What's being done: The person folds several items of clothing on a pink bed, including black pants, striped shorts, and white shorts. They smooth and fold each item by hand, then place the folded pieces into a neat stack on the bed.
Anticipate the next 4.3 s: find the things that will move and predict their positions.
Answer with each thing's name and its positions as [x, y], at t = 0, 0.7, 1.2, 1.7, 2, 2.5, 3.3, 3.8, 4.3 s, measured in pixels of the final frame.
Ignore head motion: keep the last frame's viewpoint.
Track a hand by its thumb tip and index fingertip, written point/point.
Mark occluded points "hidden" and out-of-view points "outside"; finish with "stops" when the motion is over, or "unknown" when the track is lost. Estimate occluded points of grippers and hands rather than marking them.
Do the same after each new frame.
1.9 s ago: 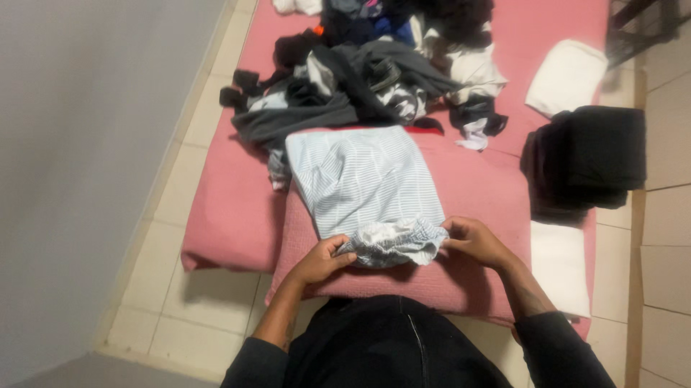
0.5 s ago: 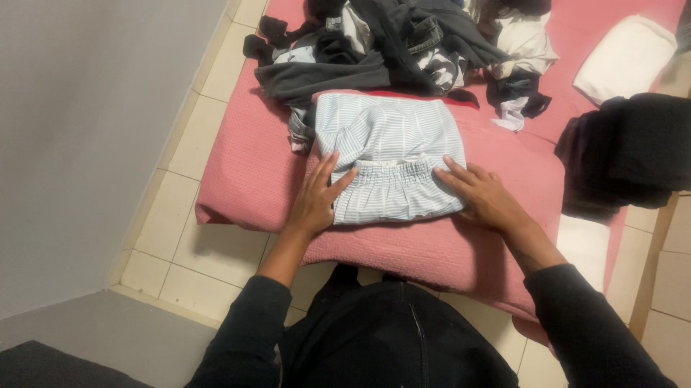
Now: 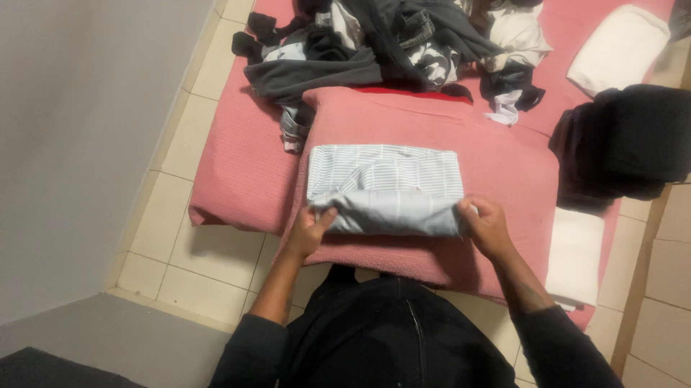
light blue striped shorts: [384, 191] [385, 183] [378, 186] [387, 196] [414, 205] [552, 298] outside outside outside
left hand: [339, 211]/[344, 201] [323, 156]/[324, 167] [376, 189]/[367, 163] [350, 184]/[334, 175] [388, 195]/[395, 193] [621, 360]/[619, 338] outside outside outside
right hand: [459, 205]/[456, 215] [443, 160]/[447, 167] [384, 194]/[389, 164] [445, 201]/[451, 196] [498, 239]/[498, 220] outside outside outside outside

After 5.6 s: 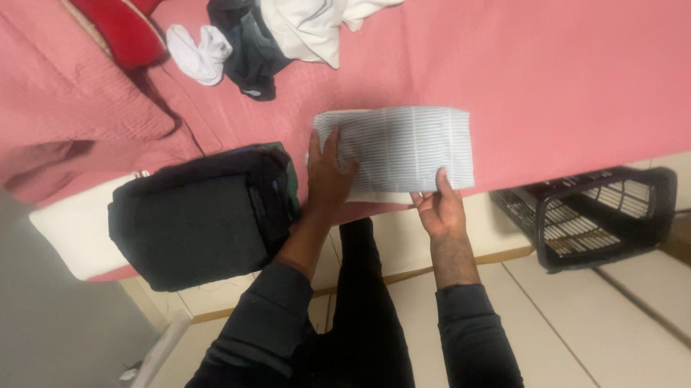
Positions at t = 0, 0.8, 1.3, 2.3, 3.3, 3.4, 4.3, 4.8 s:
light blue striped shorts: [396, 150] [405, 176] [385, 98] stops
left hand: [353, 162]/[337, 128] [367, 299]/[380, 269] [27, 316]/[47, 295] outside outside outside outside outside
right hand: [448, 166]/[440, 157] [430, 171]/[451, 145] [61, 283]/[61, 273] outside outside outside outside outside

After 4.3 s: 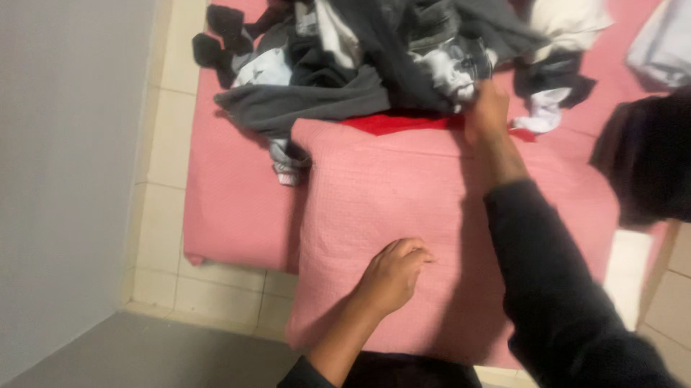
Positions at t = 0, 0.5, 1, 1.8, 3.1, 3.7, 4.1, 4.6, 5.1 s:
white shorts with black side panels: [456, 70] [528, 268] [469, 254] [456, 285] [435, 262] [472, 247] [469, 221] [368, 177] [464, 227]
left hand: [418, 268]/[431, 261] [445, 259]/[443, 240] [460, 332]/[429, 245] [416, 370]/[454, 327] outside/[497, 344] outside/[450, 325] [424, 300]/[433, 259] [354, 238]/[370, 226] [411, 243]/[408, 224]
right hand: [482, 75]/[475, 73] [657, 309]/[613, 281] outside/[425, 374] [560, 326]/[546, 308] [515, 370]/[498, 348] outside outside outside outside/[674, 357]

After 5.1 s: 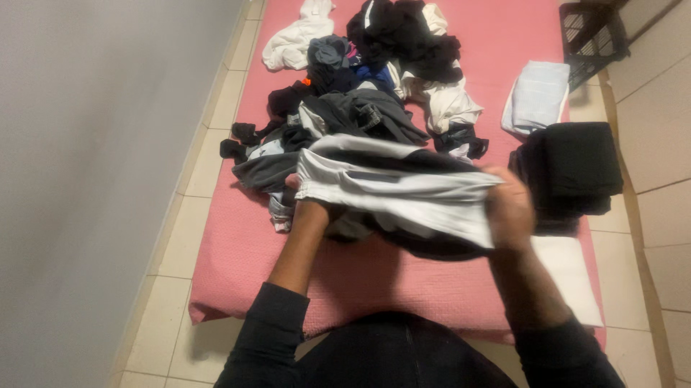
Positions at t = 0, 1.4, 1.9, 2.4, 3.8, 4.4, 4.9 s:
white shorts with black side panels: [397, 197] [389, 173] [385, 183] [400, 178] [377, 222] [373, 209] [407, 181]
left hand: [349, 177]/[347, 170] [294, 140]/[300, 122] [297, 163]/[296, 146] [326, 184]/[309, 179] [317, 194]/[316, 196] [327, 167]/[307, 171] [311, 116]/[288, 113]
right hand: [493, 178]/[479, 174] [550, 189]/[549, 149] [519, 185]/[494, 159] [517, 180]/[528, 144] [531, 213]/[531, 197] [453, 239]/[439, 220] [601, 166]/[607, 161]

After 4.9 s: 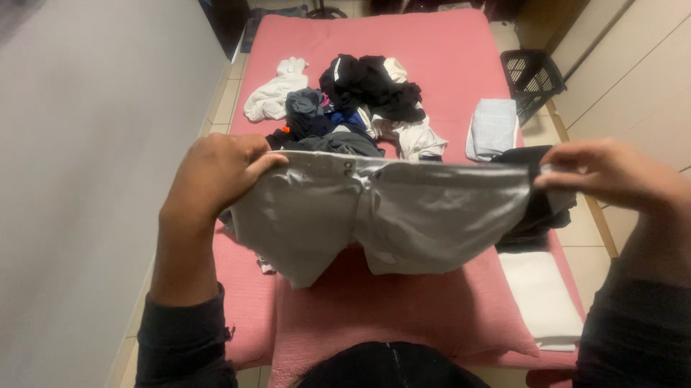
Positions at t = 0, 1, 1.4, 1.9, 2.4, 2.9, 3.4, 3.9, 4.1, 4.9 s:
white shorts with black side panels: [378, 211] [381, 178] [388, 228] [419, 235] [469, 194] [419, 190] [404, 171] [374, 182] [365, 228] [375, 243]
left hand: [286, 161]/[267, 161] [187, 144]/[196, 134] [202, 153]/[179, 146] [429, 158]/[427, 127] [428, 211]/[426, 183] [352, 129]/[351, 107] [320, 112]/[323, 103] [380, 264]/[394, 250] [439, 287]/[448, 273] [314, 226]/[293, 215]
right hand: [542, 184]/[547, 179] [615, 133]/[614, 119] outside/[666, 176] [461, 132]/[433, 125] [533, 131]/[517, 140] [535, 149]/[532, 138] [486, 127]/[478, 122] [474, 161]/[473, 143] [452, 223]/[446, 216] [449, 260]/[468, 246]

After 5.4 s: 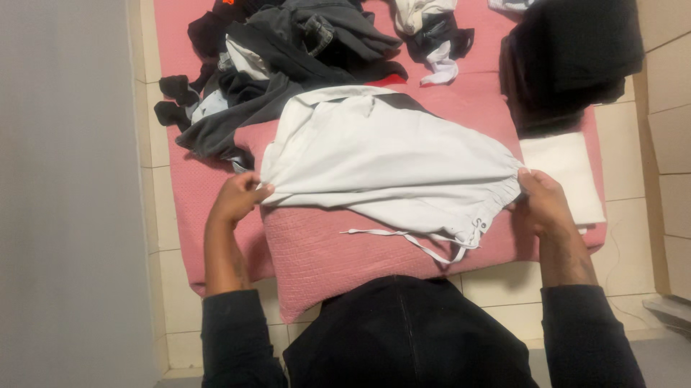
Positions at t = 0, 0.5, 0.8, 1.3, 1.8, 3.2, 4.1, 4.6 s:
white shorts with black side panels: [387, 162] [380, 166] [403, 165] [398, 171] [380, 161] [363, 182] [356, 178] [371, 193]
left hand: [273, 189]/[266, 188] [302, 118]/[289, 114] [306, 121]/[304, 121] [330, 99]/[305, 115] [263, 112]/[241, 93] [226, 208]/[226, 202] [229, 185]/[221, 173] [256, 202]/[247, 197]
right hand: [525, 170]/[513, 171] [502, 160]/[486, 145] [526, 183]/[499, 153] [529, 178]/[505, 153] [495, 173]/[503, 149] [483, 207]/[471, 209] [472, 175]/[464, 163] [466, 158]/[483, 151]

